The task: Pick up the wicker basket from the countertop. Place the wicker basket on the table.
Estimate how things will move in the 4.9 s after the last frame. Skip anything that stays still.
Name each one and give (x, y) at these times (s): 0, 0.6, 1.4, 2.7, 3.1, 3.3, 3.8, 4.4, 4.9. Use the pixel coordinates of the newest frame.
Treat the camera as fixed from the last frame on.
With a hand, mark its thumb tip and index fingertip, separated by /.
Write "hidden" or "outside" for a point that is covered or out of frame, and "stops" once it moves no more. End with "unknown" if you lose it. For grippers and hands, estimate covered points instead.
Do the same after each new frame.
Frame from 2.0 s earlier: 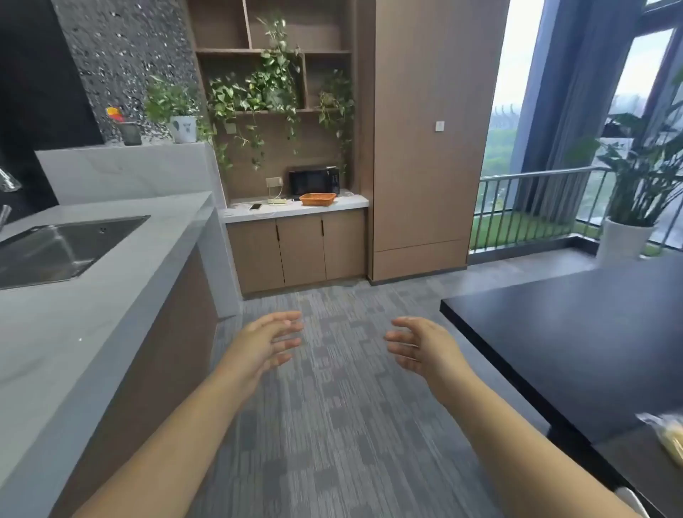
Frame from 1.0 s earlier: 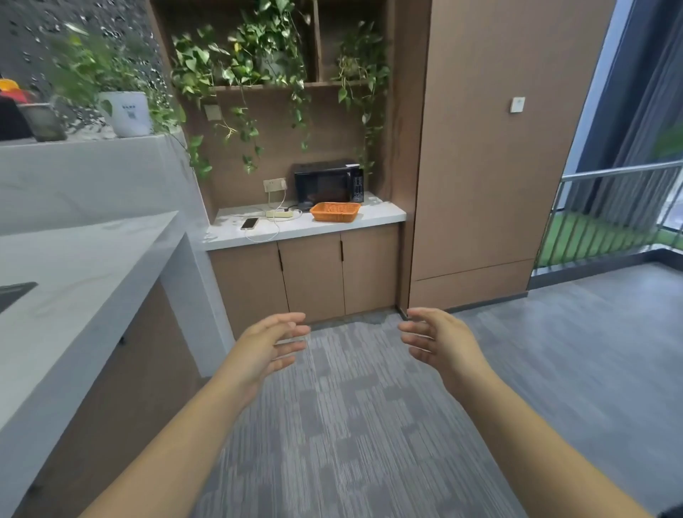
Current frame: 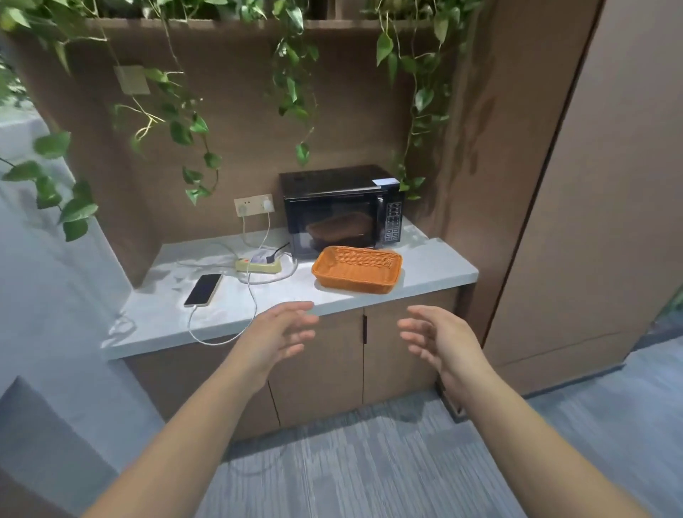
orange wicker basket: (357, 269) (360, 266) (401, 268) outside hidden hidden hidden hidden hidden
left hand: (305, 315)/(315, 305) (329, 242)/(333, 241) (365, 226)/(372, 216) outside unknown
right hand: (419, 308)/(408, 308) (392, 245)/(389, 246) (439, 255)/(448, 251) unknown

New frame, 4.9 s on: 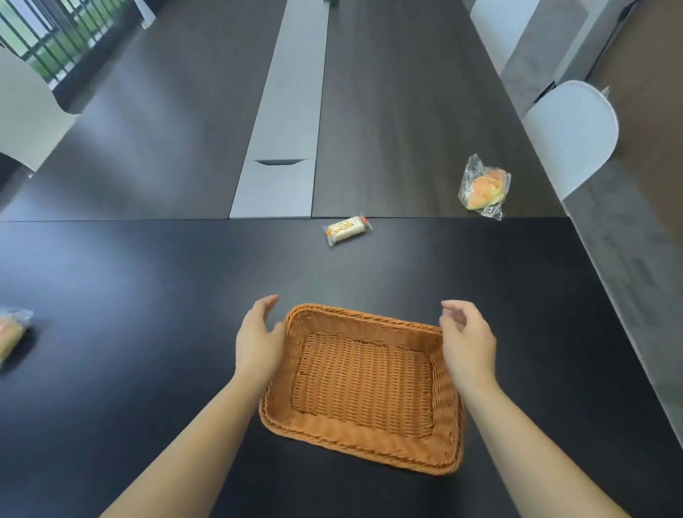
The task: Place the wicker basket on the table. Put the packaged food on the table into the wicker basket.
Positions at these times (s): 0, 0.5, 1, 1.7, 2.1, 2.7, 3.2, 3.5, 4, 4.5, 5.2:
small wrapped white snack bar: (346, 230) (349, 228) (378, 255) (376, 292) stops
wrapped croissant: (486, 189) (486, 189) (486, 189) (488, 184) (490, 190) (395, 248) (374, 262) stops
wrapped donut: (7, 335) (7, 335) (7, 335) (7, 335) (7, 335) (7, 335) (7, 335) (7, 335) (7, 335) outside (125, 258)
left hand: (278, 322)/(274, 294) (342, 238)/(333, 212) (379, 258)/(380, 238) (396, 199)/(401, 194) (397, 197)/(403, 191) (365, 198)/(370, 193) (329, 233)/(333, 227) (244, 303)/(250, 290) outside/(8, 344) outside (110, 271)/(113, 231)
right hand: (447, 315)/(442, 302) (410, 254)/(400, 250) (417, 247)/(409, 241) (466, 191)/(469, 180) (466, 189)/(486, 177) (393, 239)/(398, 216) (369, 240)/(366, 233) (296, 260)/(284, 264) (72, 312)/(56, 316) outside (121, 270)/(107, 269)

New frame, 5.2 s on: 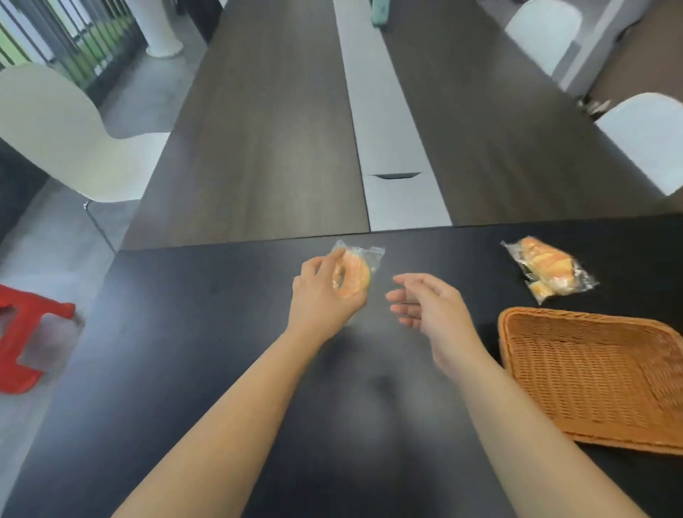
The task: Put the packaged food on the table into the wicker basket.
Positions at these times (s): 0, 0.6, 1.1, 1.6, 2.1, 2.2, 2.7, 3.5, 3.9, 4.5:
wrapped croissant: (550, 264) (550, 264) (550, 264) (553, 258) (638, 279) (639, 316) outside stops
wrapped donut: (350, 272) (516, 261) (508, 273) (512, 273) (512, 273) (512, 273) (521, 270) (671, 345) outside outside
left hand: (362, 285)/(343, 245) (529, 261)/(494, 238) (528, 267)/(483, 242) (505, 262)/(493, 248) (513, 263)/(497, 248) (513, 266)/(497, 251) (522, 269)/(494, 247) (653, 373)/(627, 328) (597, 288)/(584, 286) (499, 260)/(503, 253)
right hand: (408, 281)/(391, 281) (627, 250)/(610, 249) (592, 252)/(581, 251) (537, 266)/(536, 247) (592, 306)/(584, 272) (593, 345)/(578, 310) (610, 316)/(586, 308) (635, 263)/(618, 256) (568, 280)/(552, 264) (566, 299)/(555, 273)

